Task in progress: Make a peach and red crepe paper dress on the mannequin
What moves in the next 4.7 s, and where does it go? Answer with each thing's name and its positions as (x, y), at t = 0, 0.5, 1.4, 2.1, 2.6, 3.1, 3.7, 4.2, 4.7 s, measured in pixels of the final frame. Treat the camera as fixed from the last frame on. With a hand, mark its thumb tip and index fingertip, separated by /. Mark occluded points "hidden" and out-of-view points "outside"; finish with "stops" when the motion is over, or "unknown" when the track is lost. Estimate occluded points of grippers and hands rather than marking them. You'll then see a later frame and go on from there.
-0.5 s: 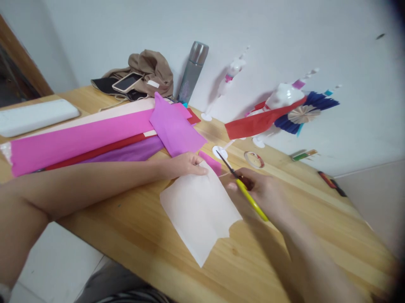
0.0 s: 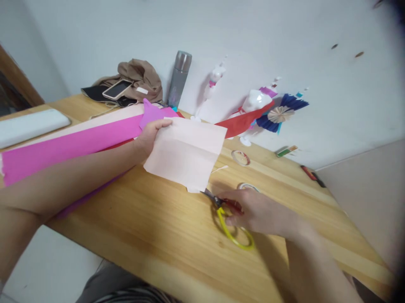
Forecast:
red and yellow handled scissors: (223, 199) (220, 218) stops
peach crepe paper sheet: (186, 152) (184, 142) (219, 132) (230, 139) (231, 132) (222, 132) (231, 136) (226, 134) (226, 132)
left hand: (173, 123)/(184, 129) (174, 104)/(180, 113) (243, 90)/(231, 100) (236, 103)/(230, 110) (230, 100)/(234, 102) (230, 94)/(227, 103) (226, 97)/(232, 96) (232, 85)/(224, 100) (223, 100)/(225, 103)

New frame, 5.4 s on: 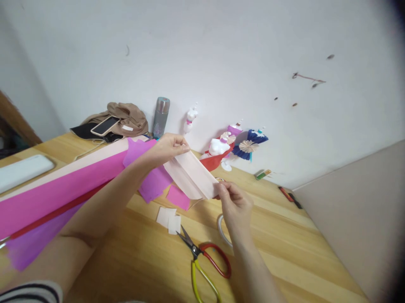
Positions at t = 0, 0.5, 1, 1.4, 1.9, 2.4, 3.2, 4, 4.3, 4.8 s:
peach crepe paper sheet: (192, 176) (186, 175) (187, 176) (189, 176) (193, 170) (199, 161) (203, 156) (197, 159) (197, 162) (198, 164)
left hand: (193, 149)/(186, 152) (192, 147)/(181, 151) (190, 147)/(179, 151) (192, 147)/(181, 152) (200, 140)/(193, 145) (212, 137)/(204, 141) unknown
right hand: (219, 183)/(215, 193) (213, 185)/(209, 190) (216, 184)/(213, 187) (215, 183)/(212, 186) (218, 181)/(215, 183) (219, 178)/(216, 183) (214, 173)/(214, 180) (212, 169)/(210, 173) (214, 167)/(212, 174) (212, 165)/(213, 173)

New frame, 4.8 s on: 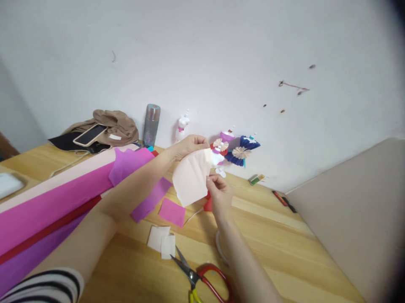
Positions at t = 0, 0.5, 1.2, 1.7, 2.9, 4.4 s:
peach crepe paper sheet: (192, 177) (192, 177) (191, 177) (192, 177) (189, 172) (197, 168)
left hand: (215, 147)/(206, 150) (213, 148)/(205, 150) (214, 147)/(206, 150) (214, 150)/(207, 151) (200, 144)/(199, 152) (201, 161)/(199, 161)
right hand: (207, 177)/(207, 185) (207, 175)/(212, 182) (208, 174)/(208, 179) (206, 170)/(214, 162) (207, 171)/(208, 158) (205, 170)/(205, 158)

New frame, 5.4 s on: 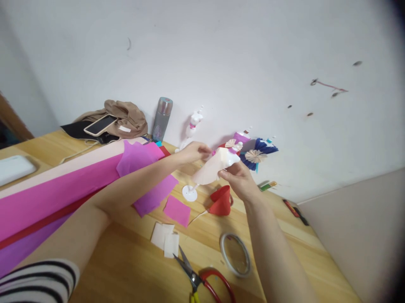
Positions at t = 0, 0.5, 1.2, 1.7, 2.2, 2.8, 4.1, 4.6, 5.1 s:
peach crepe paper sheet: (209, 168) (211, 166) (213, 163) (214, 163) (216, 159) stops
left hand: (210, 156)/(212, 156) (214, 161)/(202, 166) (213, 166)/(207, 166) (213, 165)/(205, 166) (209, 163)/(210, 167) (215, 163)/(219, 163) (216, 160)/(219, 161) (215, 159)/(222, 155) (214, 160)/(220, 160)

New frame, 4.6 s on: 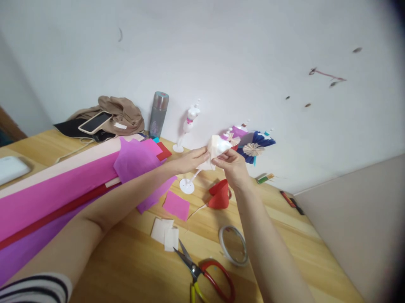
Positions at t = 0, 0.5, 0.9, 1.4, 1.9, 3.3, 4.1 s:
left hand: (212, 153)/(219, 150) (212, 154)/(217, 155) (213, 155)/(219, 153) (213, 157)/(213, 154) (213, 159)/(215, 155) (211, 156)/(215, 157) (207, 155)/(206, 153)

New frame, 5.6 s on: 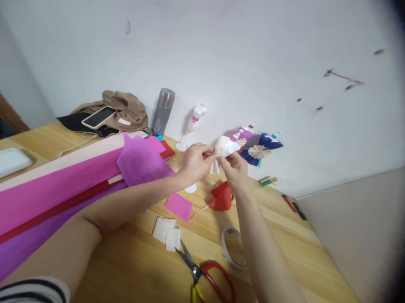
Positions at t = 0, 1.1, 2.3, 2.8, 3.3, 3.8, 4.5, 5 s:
left hand: (215, 155)/(215, 157) (208, 153)/(214, 145) (212, 155)/(216, 151) (212, 156)/(210, 156) (215, 155)/(212, 154) (219, 161)/(210, 155) (221, 158)/(217, 155) (218, 157)/(215, 155)
right hand: (217, 156)/(218, 153) (215, 161)/(218, 164) (216, 160)/(218, 158) (213, 159)/(211, 155) (213, 159)/(211, 157) (235, 143)/(239, 128) (213, 140)/(214, 135) (219, 157)/(219, 145)

